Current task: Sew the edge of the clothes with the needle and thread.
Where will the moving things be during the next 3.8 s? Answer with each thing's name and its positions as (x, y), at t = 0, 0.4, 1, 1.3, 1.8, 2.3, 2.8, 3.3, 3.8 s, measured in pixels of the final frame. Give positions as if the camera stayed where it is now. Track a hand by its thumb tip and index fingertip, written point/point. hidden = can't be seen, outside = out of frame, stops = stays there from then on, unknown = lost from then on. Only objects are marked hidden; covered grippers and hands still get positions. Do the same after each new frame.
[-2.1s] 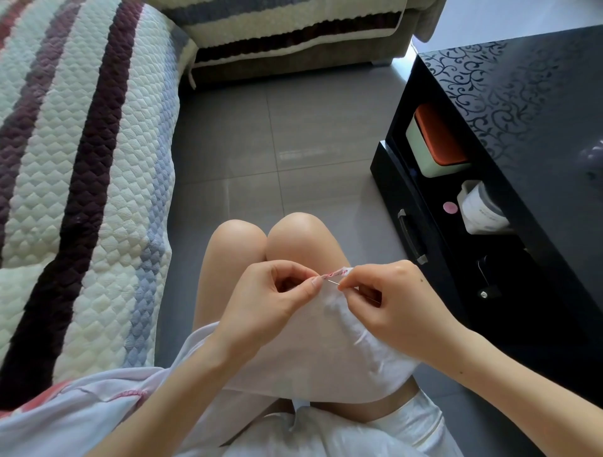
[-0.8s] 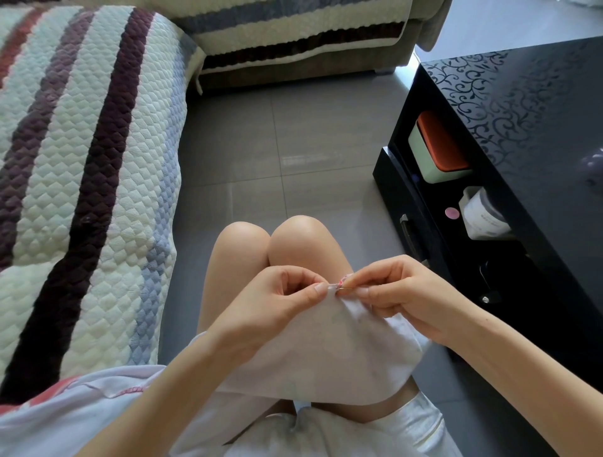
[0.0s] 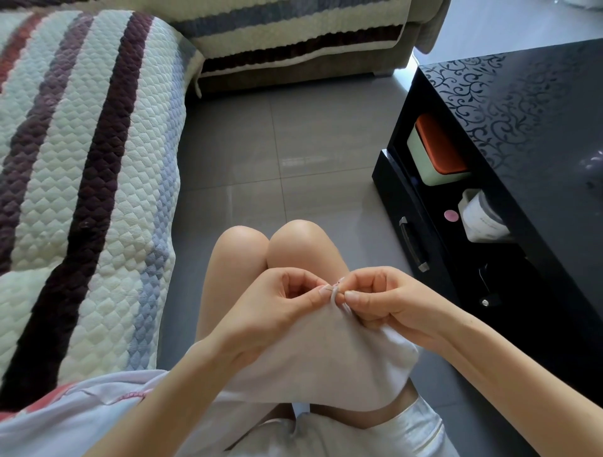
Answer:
white garment with pink trim: (306, 362) (306, 362) (297, 369) (301, 371) (296, 367) (292, 367) (292, 369) stops
sewing needle with red thread: (334, 290) (334, 287) (317, 291) (334, 222) (329, 172) (318, 257) (339, 143) (395, 120) (313, 273)
left hand: (336, 286)/(339, 299) (336, 284)/(341, 295) (345, 290)/(336, 303) (341, 291)/(334, 309) (322, 298)/(329, 306) (327, 299)/(327, 306) (320, 309)/(330, 315) (326, 318)/(329, 327) (318, 311)/(323, 318)
right hand: (337, 301)/(332, 304) (341, 291)/(341, 297) (321, 283)/(315, 293) (327, 218)/(330, 230) (333, 176)/(334, 175) (313, 283)/(328, 284) (337, 146)/(341, 150) (409, 126)/(414, 126) (306, 280)/(316, 295)

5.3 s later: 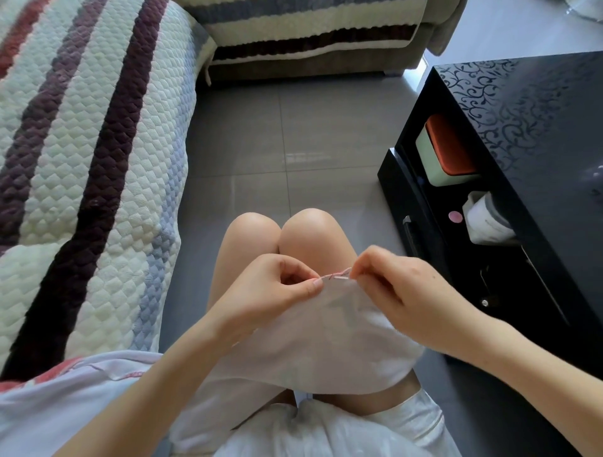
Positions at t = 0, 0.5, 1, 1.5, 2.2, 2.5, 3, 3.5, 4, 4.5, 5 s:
sewing needle with red thread: (343, 278) (340, 278) (336, 279) (339, 281) (343, 282) (336, 279) (319, 288) (360, 164) (335, 220) (339, 184) (392, 135)
left hand: (324, 279)/(325, 291) (324, 278)/(331, 286) (328, 280)/(334, 287) (326, 279)/(331, 289) (331, 282)/(336, 293) (339, 280)/(345, 290) (348, 290)/(345, 301) (329, 293)/(341, 300) (334, 295)/(343, 296) (336, 292)/(341, 293) (327, 295)/(340, 299)
right hand: (358, 270)/(353, 276) (358, 274)/(354, 282) (349, 273)/(349, 282) (349, 279)/(344, 284) (355, 282)/(350, 282) (342, 278)/(337, 279) (331, 271)/(323, 281) (359, 172)/(364, 173) (334, 224)/(338, 224) (336, 195)/(338, 200) (396, 145)/(402, 139)

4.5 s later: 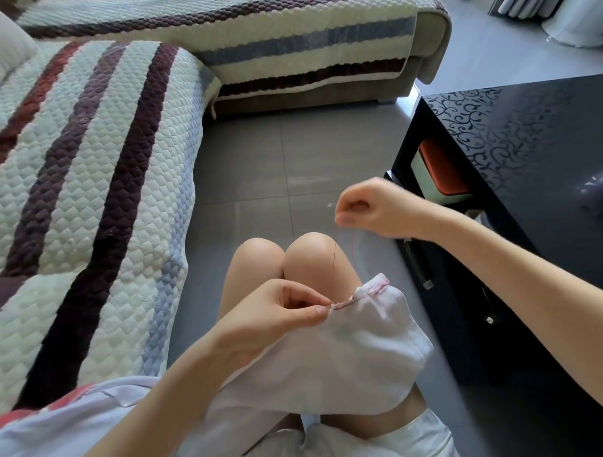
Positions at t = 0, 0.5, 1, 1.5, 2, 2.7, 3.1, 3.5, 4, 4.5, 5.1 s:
sewing needle with red thread: (337, 209) (385, 161) (327, 270) (326, 240) (347, 281) (337, 302) (334, 301) (335, 302) (334, 303) (341, 302) (323, 308)
left hand: (338, 311)/(342, 312) (329, 314)/(341, 318) (330, 313)/(339, 314) (329, 315)/(339, 317) (323, 304)/(322, 312) (322, 300)/(326, 306) (328, 304)/(331, 308) (328, 302)/(330, 311) (333, 305)/(337, 313) (329, 303)/(336, 311) (331, 310)/(338, 314)
right hand: (335, 220)/(337, 224) (390, 171)/(395, 165) (324, 286)/(333, 288) (322, 250)/(325, 249) (342, 291)/(349, 293) (355, 306)/(354, 313) (349, 299)/(362, 318) (354, 305)/(338, 312) (346, 303)/(332, 308) (352, 306)/(354, 311) (323, 299)/(317, 307)

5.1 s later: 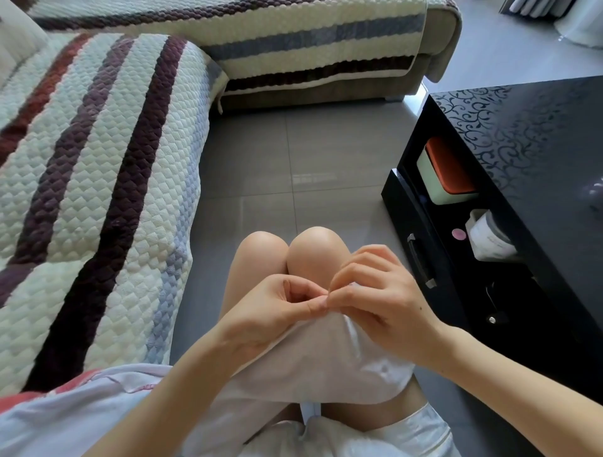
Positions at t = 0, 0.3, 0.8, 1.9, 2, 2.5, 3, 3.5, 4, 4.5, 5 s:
sewing needle with red thread: (327, 300) (318, 320) (356, 174) (334, 247) (332, 201) (320, 254) (328, 269) (331, 181) (342, 280) (353, 288) (343, 297)
left hand: (335, 302)/(341, 306) (337, 297)/(333, 312) (336, 303)/(342, 308) (332, 303)/(337, 306) (336, 305)/(337, 308) (336, 307)/(336, 309) (331, 307)/(336, 309) (333, 307)/(336, 309) (326, 302)/(323, 309) (329, 299)/(329, 306) (327, 298)/(327, 301)
right hand: (327, 291)/(320, 299) (323, 292)/(315, 302) (358, 178)/(358, 181) (335, 250)/(337, 257) (340, 207)/(338, 213) (323, 256)/(318, 260) (327, 290)/(332, 290) (328, 197)/(334, 200) (331, 297)/(356, 302) (357, 288)/(356, 291) (358, 296)/(354, 309)

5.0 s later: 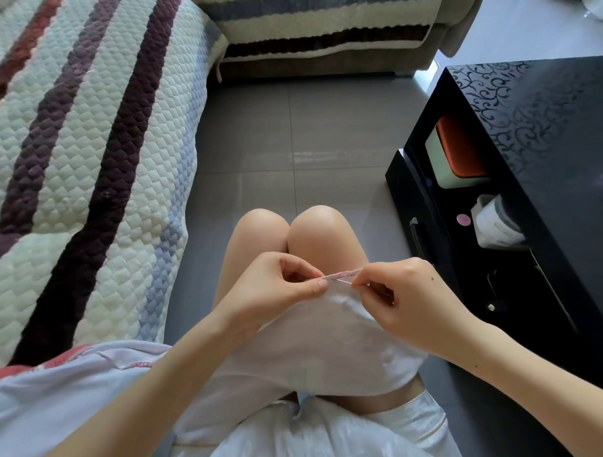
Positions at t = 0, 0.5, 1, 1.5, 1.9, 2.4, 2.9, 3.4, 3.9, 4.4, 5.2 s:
sewing needle with red thread: (345, 282) (343, 284) (346, 283) (342, 283) (346, 284) (331, 289) (350, 206) (396, 119) (336, 267) (376, 135) (339, 274)
left hand: (328, 282)/(328, 285) (333, 283)/(335, 287) (334, 283)/(337, 290) (339, 286)/(341, 293) (339, 288)/(341, 293) (343, 291)/(349, 293) (348, 305)/(347, 312) (343, 304)/(344, 305) (341, 302)/(344, 305) (347, 315)/(349, 315) (343, 310)/(344, 311)
right hand: (361, 282)/(356, 295) (360, 285)/(370, 302) (370, 285)/(344, 291) (353, 288)/(345, 293) (355, 284)/(361, 291) (332, 277)/(330, 283) (336, 225)/(340, 226) (395, 118)/(395, 120) (333, 280)/(346, 281) (380, 135)/(385, 141) (335, 285)/(341, 290)

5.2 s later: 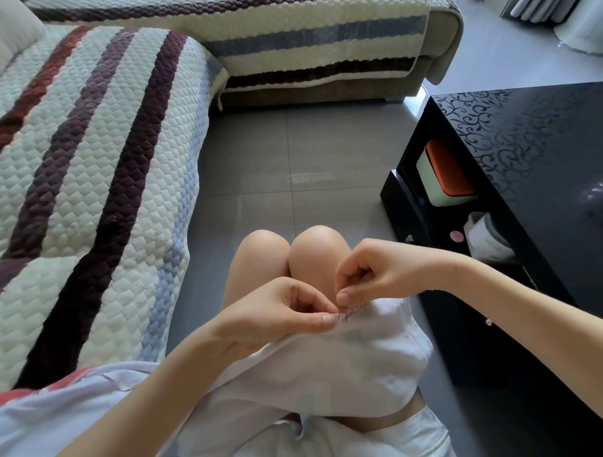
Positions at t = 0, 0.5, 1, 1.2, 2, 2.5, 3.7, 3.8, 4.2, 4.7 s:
sewing needle with red thread: (336, 290) (337, 286) (352, 275) (335, 295) (339, 300) (337, 299) (340, 302) (339, 302) (337, 304) (330, 304)
left hand: (341, 324)/(342, 325) (335, 318)/(338, 322) (324, 305)/(324, 312) (325, 303)/(326, 309) (323, 300)/(327, 304) (325, 301)/(329, 305) (326, 304)/(331, 310) (328, 305)/(333, 311) (332, 307)/(336, 313) (336, 306)/(338, 314)
right hand: (333, 301)/(339, 306) (336, 291)/(334, 292) (352, 278)/(354, 280) (352, 306)/(339, 303) (354, 296)/(347, 301) (356, 295)/(343, 301) (352, 296)/(343, 306) (350, 298)/(342, 306) (346, 301)/(339, 309) (332, 303)/(338, 312)

